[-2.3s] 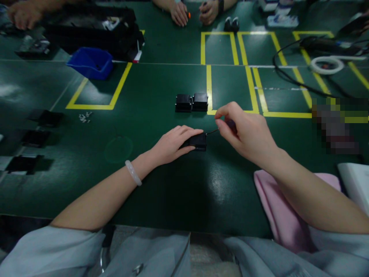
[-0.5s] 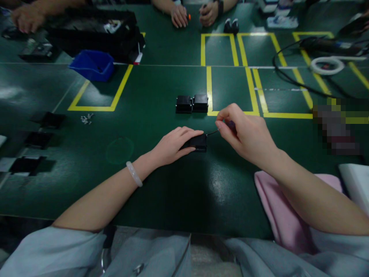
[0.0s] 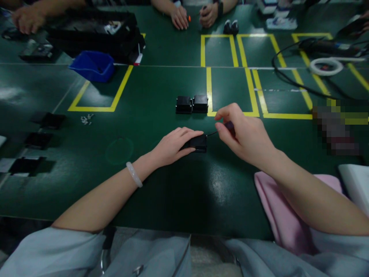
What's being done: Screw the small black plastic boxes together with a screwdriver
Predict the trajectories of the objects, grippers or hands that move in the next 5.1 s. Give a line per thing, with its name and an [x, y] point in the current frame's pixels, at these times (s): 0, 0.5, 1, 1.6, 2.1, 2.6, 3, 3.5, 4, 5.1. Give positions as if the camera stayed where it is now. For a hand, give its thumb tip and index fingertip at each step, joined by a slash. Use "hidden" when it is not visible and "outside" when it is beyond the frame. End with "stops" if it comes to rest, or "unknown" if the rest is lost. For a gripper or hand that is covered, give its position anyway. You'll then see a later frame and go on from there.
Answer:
right hand: [218, 125]/[217, 120] [215, 126]/[218, 125] [219, 124]/[218, 118] [219, 124]/[217, 117] [217, 127]/[222, 130] [219, 122]/[223, 123] [218, 122]/[221, 123] [215, 124]/[221, 123] [220, 124]/[217, 119] [218, 123]/[217, 121]

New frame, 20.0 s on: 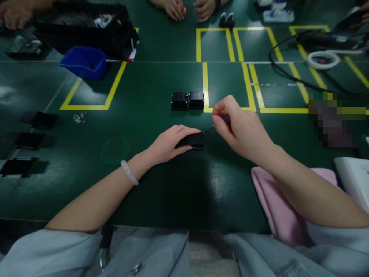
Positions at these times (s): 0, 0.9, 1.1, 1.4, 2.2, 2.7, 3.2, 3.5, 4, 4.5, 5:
right hand: [215, 118]/[212, 116] [214, 117]/[213, 118] [216, 118]/[214, 115] [215, 120]/[215, 118] [216, 120]/[215, 119] [211, 124]/[215, 125] [218, 122]/[215, 117] [217, 121]/[216, 119] [218, 120]/[218, 117] [216, 121]/[217, 121] [220, 121]/[216, 113]

